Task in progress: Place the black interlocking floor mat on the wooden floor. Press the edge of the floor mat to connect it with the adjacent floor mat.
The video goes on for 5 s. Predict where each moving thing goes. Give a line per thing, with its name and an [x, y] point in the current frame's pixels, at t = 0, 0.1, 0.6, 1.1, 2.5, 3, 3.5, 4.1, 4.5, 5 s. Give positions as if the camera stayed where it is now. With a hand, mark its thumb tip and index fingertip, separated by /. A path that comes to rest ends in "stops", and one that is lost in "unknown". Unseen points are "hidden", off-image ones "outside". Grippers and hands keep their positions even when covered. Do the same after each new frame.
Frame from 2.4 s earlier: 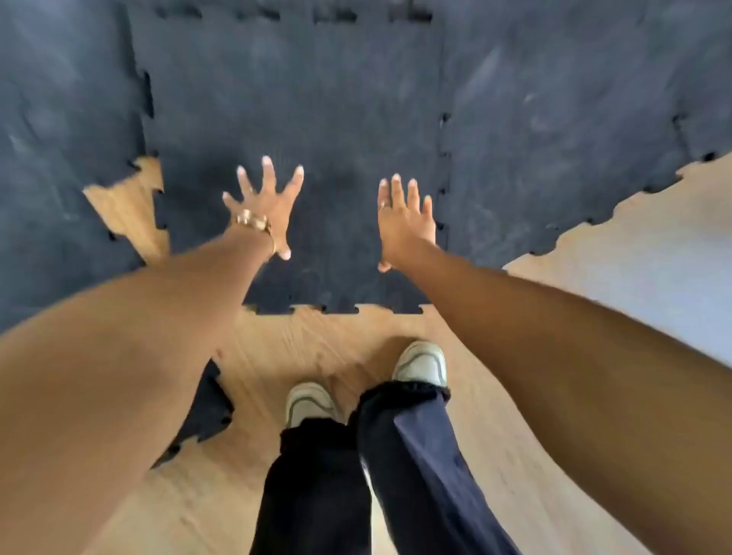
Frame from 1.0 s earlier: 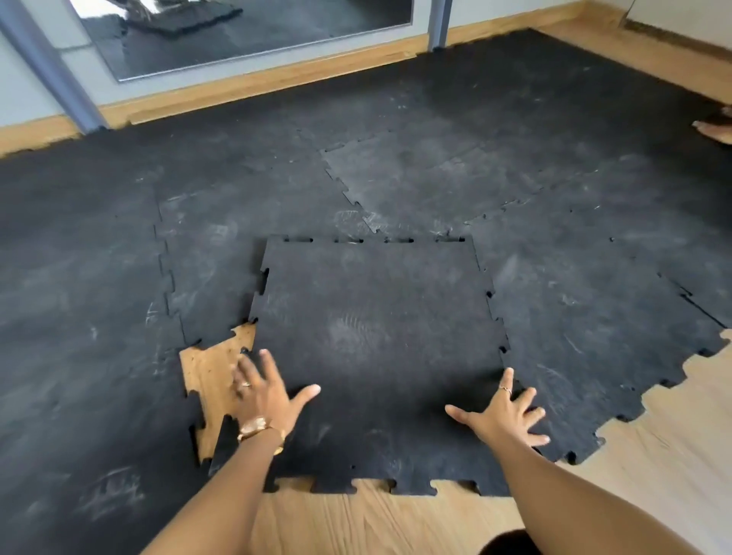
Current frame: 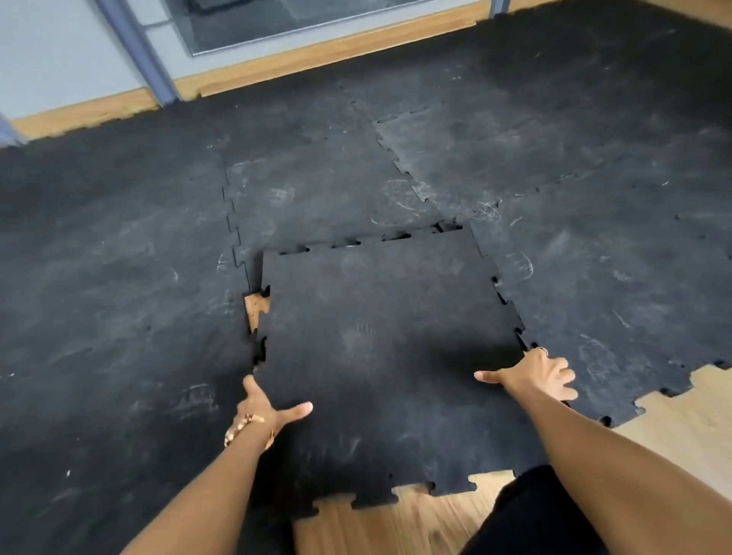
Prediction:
black interlocking floor mat: [383, 352] [379, 358] [382, 368] [384, 363] [380, 371] [357, 353] [366, 347] [361, 350] stops
left hand: [313, 409]/[247, 380] [318, 429]/[244, 403] [325, 449]/[241, 428] [334, 451]/[249, 436] [325, 407]/[283, 376] [499, 386]/[537, 326] [510, 384]/[526, 317] [505, 361]/[523, 305] [487, 375]/[521, 305] [486, 371]/[518, 291]
right hand: [472, 377]/[540, 363] [476, 374]/[539, 357] [489, 378]/[537, 357] [494, 372]/[540, 349] [484, 382]/[550, 353] unknown

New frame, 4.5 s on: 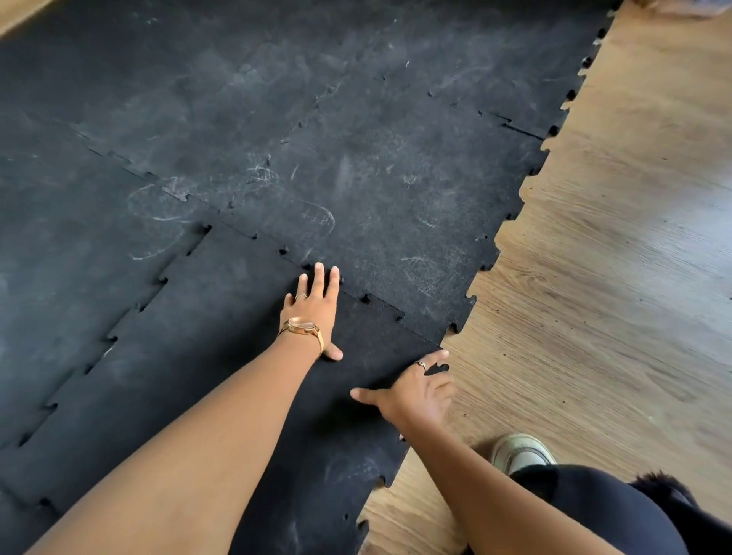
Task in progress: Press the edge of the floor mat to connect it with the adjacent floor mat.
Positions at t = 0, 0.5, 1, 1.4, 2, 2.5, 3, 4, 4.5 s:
black interlocking floor mat: [215, 410] [216, 410] [208, 404] [208, 406] [206, 401] [210, 394] [205, 392] [197, 394] [194, 394]
left hand: [340, 357]/[333, 267] [334, 356]/[320, 256] [318, 352]/[323, 264] [320, 351]/[327, 265] [318, 352]/[325, 264] [315, 346]/[321, 261] [313, 339]/[324, 261] [229, 273]/[186, 276] [229, 273]/[188, 275]
right hand: [354, 388]/[450, 355] [356, 359]/[440, 352] [336, 371]/[429, 330] [321, 384]/[384, 304] [356, 343]/[376, 293] [347, 363]/[372, 298] [333, 345]/[362, 304] [362, 249]/[390, 233] [300, 219]/[325, 202]

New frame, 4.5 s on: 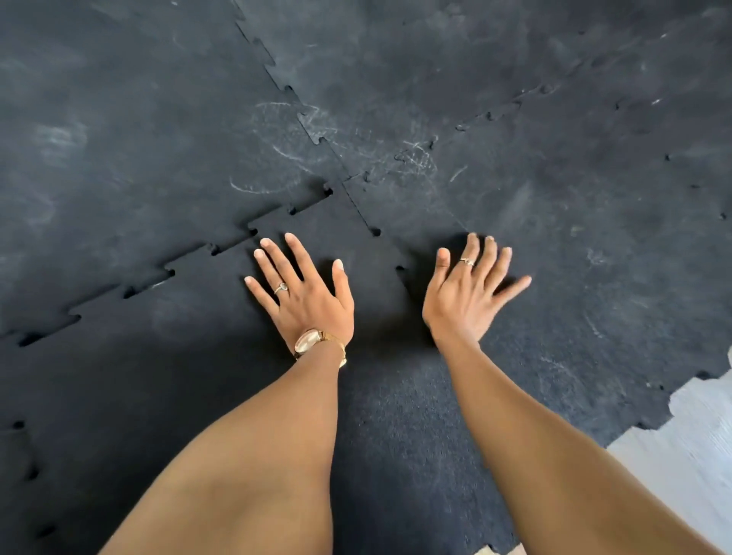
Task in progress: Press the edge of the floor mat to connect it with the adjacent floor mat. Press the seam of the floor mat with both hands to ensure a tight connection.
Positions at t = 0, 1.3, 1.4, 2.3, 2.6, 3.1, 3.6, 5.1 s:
black interlocking floor mat: [240, 410] [248, 411] [249, 405] [258, 383] [250, 388] [253, 389] [251, 396] [263, 400]
left hand: [334, 265]/[287, 242] [331, 266]/[286, 243] [317, 256]/[287, 244] [319, 149]/[275, 117] [270, 168]/[224, 150] [262, 158]/[234, 166] [256, 160]/[240, 146] [121, 280]/[103, 258]
right hand: [450, 245]/[482, 233] [379, 181]/[416, 167] [379, 181]/[415, 168] [381, 184]/[415, 170] [382, 185]/[418, 170] [354, 183]/[401, 180] [326, 221]/[379, 217] [252, 290]/[296, 260]

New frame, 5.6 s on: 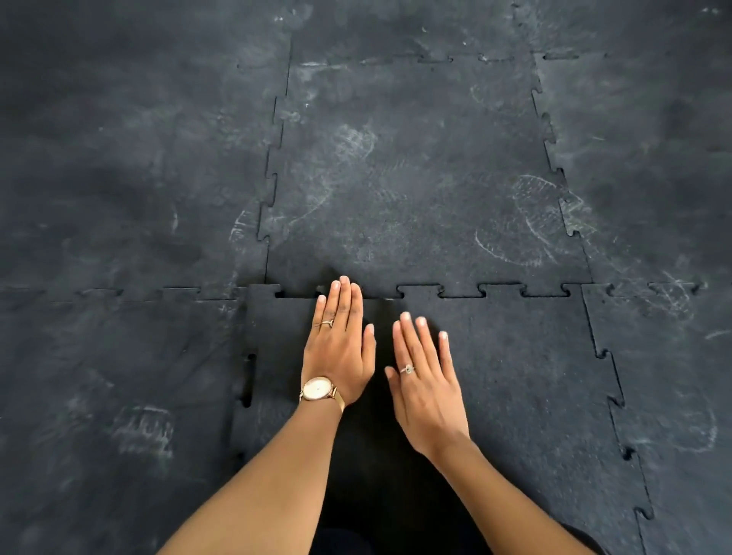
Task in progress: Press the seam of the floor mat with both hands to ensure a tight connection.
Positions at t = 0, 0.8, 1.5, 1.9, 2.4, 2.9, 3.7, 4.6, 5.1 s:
black interlocking floor mat: [429, 446] [431, 448] [437, 452] [421, 443] [428, 446] [418, 429] [413, 426] [415, 442] [431, 464]
left hand: [366, 324]/[350, 289] [365, 322]/[351, 286] [310, 334]/[273, 296] [313, 337]/[275, 297] [300, 311]/[275, 289] [295, 227]/[263, 198] [280, 354]/[252, 317] [291, 366]/[281, 329] [275, 410]/[244, 376]
right hand: [393, 366]/[405, 324] [396, 317]/[401, 287] [394, 316]/[403, 285] [393, 316]/[404, 285] [393, 316]/[404, 284] [393, 315]/[405, 283] [339, 314]/[385, 291] stops

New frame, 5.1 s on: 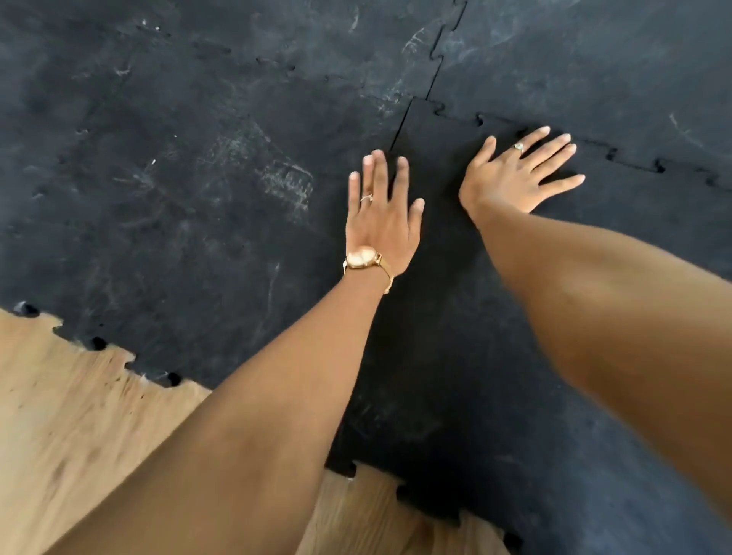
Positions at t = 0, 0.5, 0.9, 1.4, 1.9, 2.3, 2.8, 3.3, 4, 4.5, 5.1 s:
black interlocking floor mat: [555, 292] [553, 306] [547, 295] [548, 283] [544, 284] [534, 287] [549, 328] [557, 358] [549, 362] [551, 345] [537, 364]
left hand: [413, 198]/[393, 160] [345, 226]/[292, 225] [353, 221]/[296, 196] [394, 235]/[369, 187] [394, 230]/[369, 189] [395, 226]/[372, 181] [399, 229]/[369, 182] [347, 343]/[330, 285] [308, 439]/[292, 381] [297, 423]/[294, 375] [280, 416]/[292, 364]
right hand: [495, 143]/[549, 135] [469, 171]/[520, 148] [470, 169]/[520, 148] [469, 170]/[519, 147] [469, 169]/[518, 148] [475, 173]/[525, 160] [371, 355]/[448, 284] [376, 359]/[431, 309] [327, 384]/[340, 317] [328, 383]/[341, 315] [312, 421]/[302, 362]

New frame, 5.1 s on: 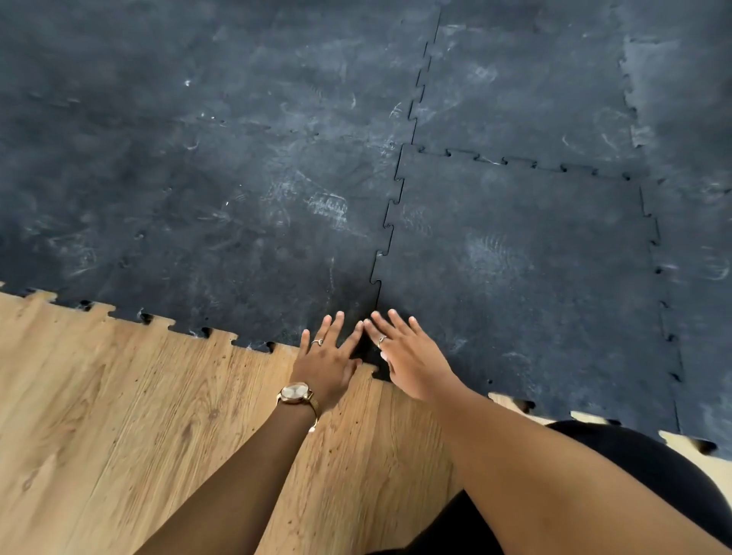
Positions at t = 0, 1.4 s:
left hand: [357, 354]/[358, 319] [381, 355]/[369, 261]
right hand: [380, 352]/[367, 313] [384, 357]/[455, 294]

